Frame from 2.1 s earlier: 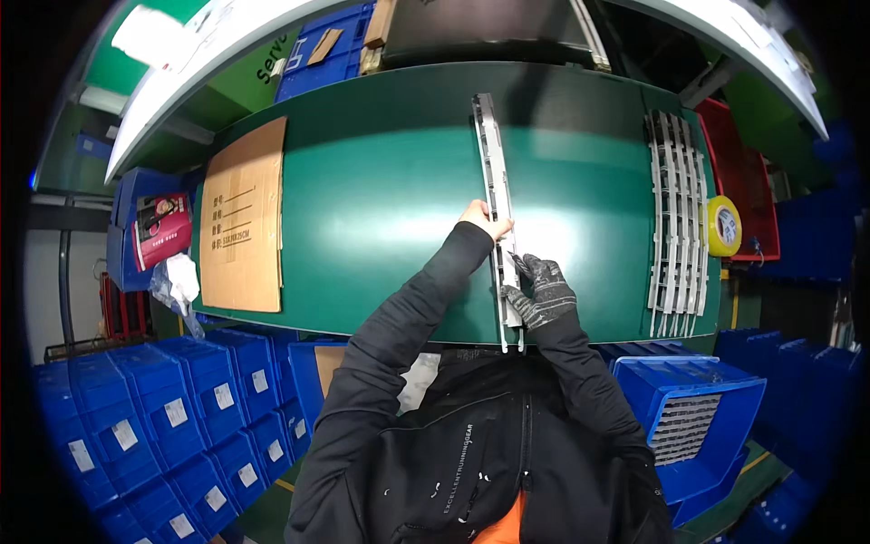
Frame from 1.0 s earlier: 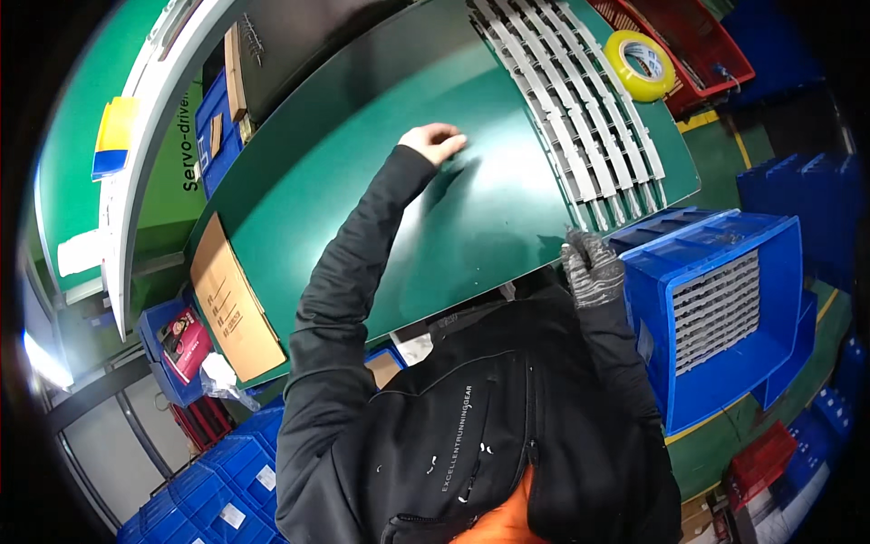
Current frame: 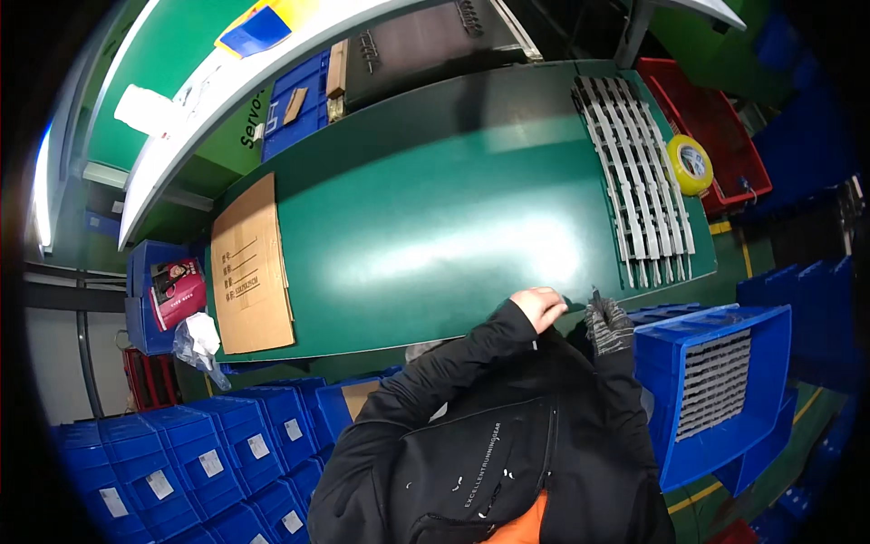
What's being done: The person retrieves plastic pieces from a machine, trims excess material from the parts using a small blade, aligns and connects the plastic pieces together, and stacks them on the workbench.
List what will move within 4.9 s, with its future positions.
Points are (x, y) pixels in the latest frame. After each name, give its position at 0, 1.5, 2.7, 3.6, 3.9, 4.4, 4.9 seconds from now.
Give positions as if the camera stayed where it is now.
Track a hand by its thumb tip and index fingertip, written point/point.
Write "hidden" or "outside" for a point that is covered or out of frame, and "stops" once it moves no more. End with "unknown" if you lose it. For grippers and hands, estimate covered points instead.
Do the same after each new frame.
gray plastic strip with fins: hidden hidden (435, 234) (469, 295) (453, 314) stops
small trimming blade: (595, 295) hidden (581, 279) (524, 207) (493, 233) (479, 264) (491, 276)
left hand: (562, 309)/(560, 305) (398, 76)/(401, 66) (446, 267)/(437, 257) (434, 363)/(442, 353) (453, 323)/(471, 302) (439, 323)/(453, 308) (444, 319)/(455, 311)
right hand: (593, 309)/(592, 307) (575, 309)/(583, 320) (573, 290)/(568, 294) (498, 226)/(492, 229) (472, 251)/(462, 255) (494, 274)/(493, 277) (507, 287)/(506, 287)

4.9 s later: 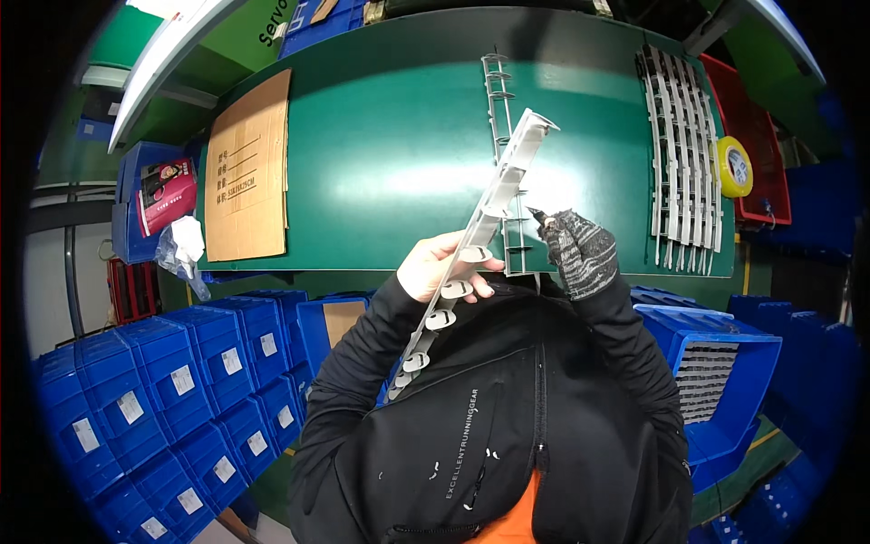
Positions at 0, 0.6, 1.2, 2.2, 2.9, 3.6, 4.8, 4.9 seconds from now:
gray plastic strip with fins: (476, 245) (479, 239) (478, 243) (534, 221) (528, 213) (507, 209) (524, 117) (528, 116)
small trimming blade: (537, 215) (520, 235) (525, 219) (558, 201) (581, 196) (535, 220) (492, 215) (494, 217)
left hand: (473, 250)/(485, 243) (473, 240)/(490, 237) (468, 235)/(491, 236) (468, 257)/(490, 241) (479, 250)/(486, 254) (499, 250)/(492, 239) (461, 225)/(473, 232) (462, 224)/(474, 233)
right hand: (553, 231)/(549, 230) (530, 249)/(529, 241) (541, 233)/(543, 224) (571, 210)/(559, 213) (589, 203)/(572, 213) (542, 237)/(539, 233) (511, 232)/(500, 218) (510, 233)/(503, 220)

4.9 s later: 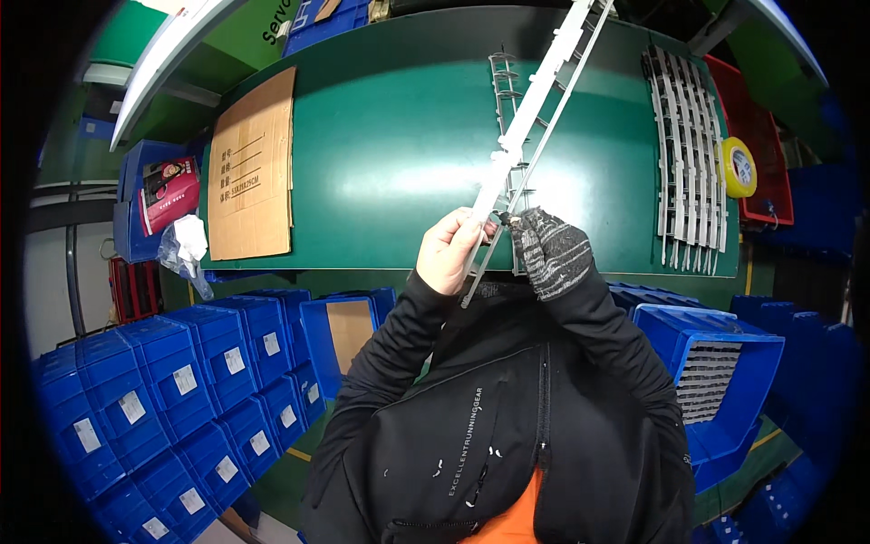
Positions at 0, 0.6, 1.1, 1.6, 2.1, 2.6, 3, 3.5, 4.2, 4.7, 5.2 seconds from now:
gray plastic strip with fins: (540, 116) (528, 180) (510, 189) (460, 164) (456, 164) (440, 155) (458, 142) (449, 139) stops
gray plastic strip with fins: (511, 158) (511, 158) (511, 158) (511, 158) (511, 158) (513, 151) (518, 143) (462, 148) (326, 208) (431, 277) (430, 268)
small trimming blade: (506, 216) (551, 178) (529, 153) (465, 232) (455, 234) (495, 179) (515, 181) (501, 214) (542, 188) (492, 217) (520, 202)
left hand: (474, 223)/(485, 232) (476, 227)/(475, 250) (466, 231)/(487, 222) (405, 215)/(447, 210) (400, 208)/(442, 206) (406, 197)/(433, 196) (442, 210)/(448, 198) (402, 121)/(407, 116) (308, 60)/(319, 56) (485, 188)/(490, 193) (497, 181)/(504, 197)
right hand: (522, 232)/(515, 219) (544, 199)/(538, 201) (527, 176)/(528, 172) (481, 240)/(481, 238) (470, 235)/(478, 234) (509, 190)/(522, 172) (529, 190)/(536, 184) (516, 223)/(521, 212) (539, 194)/(528, 210) (502, 237)/(507, 233) (528, 214)/(539, 210)

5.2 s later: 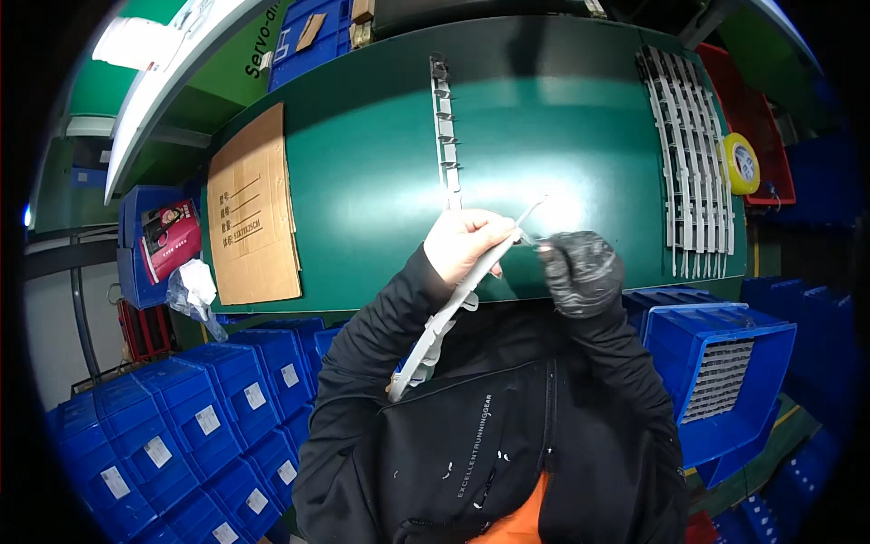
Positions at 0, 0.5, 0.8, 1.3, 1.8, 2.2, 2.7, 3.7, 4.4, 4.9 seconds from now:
gray plastic strip with fins: (446, 316) (448, 307) (457, 305) (460, 304) (460, 304) (463, 311) (470, 307) (471, 309) (263, 277) (460, 218)
small trimming blade: (530, 242) (515, 238) (520, 238) (525, 236) (525, 236) (565, 215) (532, 242) (571, 221) (609, 223) (615, 192)
left hand: (505, 224)/(513, 237) (499, 214)/(509, 224) (508, 214)/(517, 226) (514, 211)/(522, 226) (515, 211)/(522, 226) (510, 221)/(518, 226) (520, 219)/(527, 231) (518, 221)/(523, 228) (105, 260)/(133, 259) (258, 250)/(292, 281)
right hand: (539, 254)/(549, 248) (526, 257)/(525, 248) (530, 255)/(531, 249) (533, 257)/(532, 248) (531, 257)/(530, 249) (553, 238)/(544, 247) (538, 262)/(531, 245) (555, 242)/(541, 250) (588, 233)/(576, 232) (589, 184)/(578, 183)

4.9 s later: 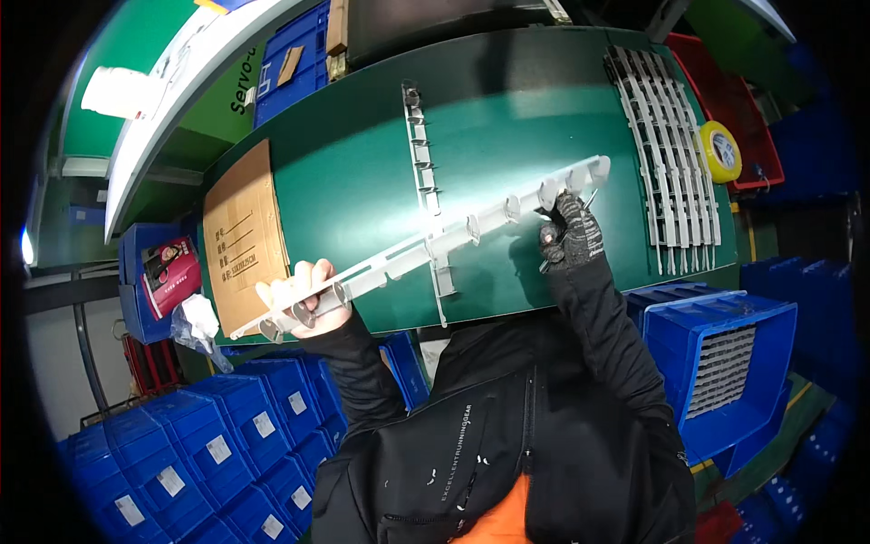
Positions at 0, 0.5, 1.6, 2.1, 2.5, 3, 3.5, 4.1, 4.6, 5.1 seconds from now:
gray plastic strip with fins: (435, 245) (501, 270) (464, 277) (465, 276) (465, 275) (463, 274) (478, 265) (476, 270) (564, 207) (540, 167)
small trimming blade: (590, 200) hidden (525, 235) (528, 231) (515, 237) (516, 238) (523, 214) (563, 204) (548, 215) (532, 226)
left hand: (253, 287)/(286, 314) (424, 265)/(447, 266) (472, 220)/(497, 237) (472, 217)/(494, 235) (471, 215)/(493, 234) (465, 213)/(489, 231) (490, 240)/(485, 252) (488, 238)/(488, 251) (443, 283)/(453, 284) (467, 245)/(465, 275)
right hand: (563, 196)/(552, 196) (554, 189)/(552, 184) (541, 250)/(541, 246) (543, 250)/(544, 244) (532, 257)/(534, 250) (535, 256)/(535, 251) (547, 228)/(538, 225) (557, 228)/(549, 231) (675, 159)/(669, 151) (546, 244)/(541, 238)

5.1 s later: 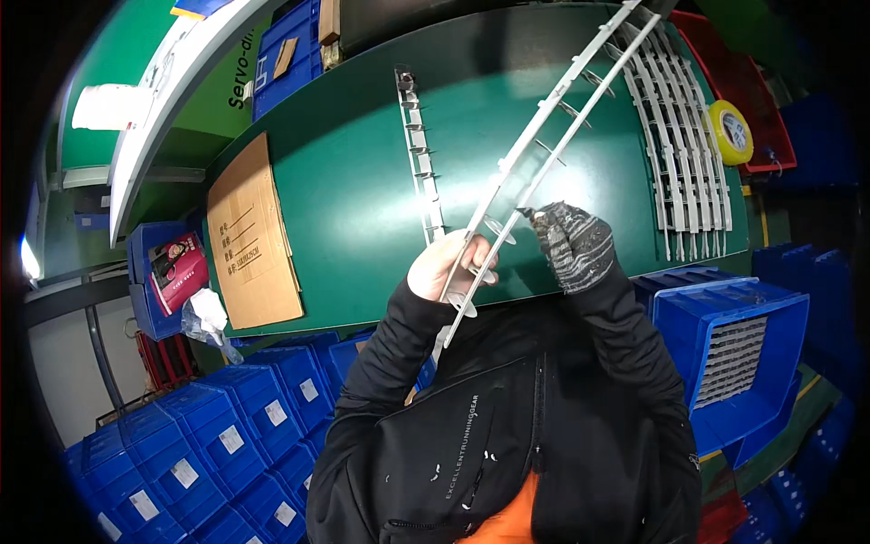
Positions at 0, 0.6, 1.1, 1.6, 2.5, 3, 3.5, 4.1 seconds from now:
gray plastic strip with fins: (426, 182) (426, 182) (426, 182) (426, 182) (385, 121) (544, 165) (429, 196) (510, 180)
gray plastic strip with fins: (533, 150) (538, 153) (520, 158) (598, 160) (542, 129) (462, 189) (476, 192) (559, 167)
small trimming blade: (526, 212) (514, 223) (548, 191) (614, 190) (549, 187) (569, 185) (511, 227) (580, 190)
left hand: (458, 233)/(458, 264) (488, 230)/(499, 244) (505, 239)/(498, 240) (425, 217)/(400, 197) (398, 238)/(388, 212) (463, 222)/(450, 210) (438, 245)/(430, 229) (505, 223)/(504, 207)
right hand: (540, 231)/(537, 224) (535, 241)/(535, 236) (532, 217)/(532, 208) (609, 206)/(616, 194) (549, 205)/(547, 191) (562, 213)/(560, 204) (521, 239)/(523, 223) (572, 211)/(570, 202)

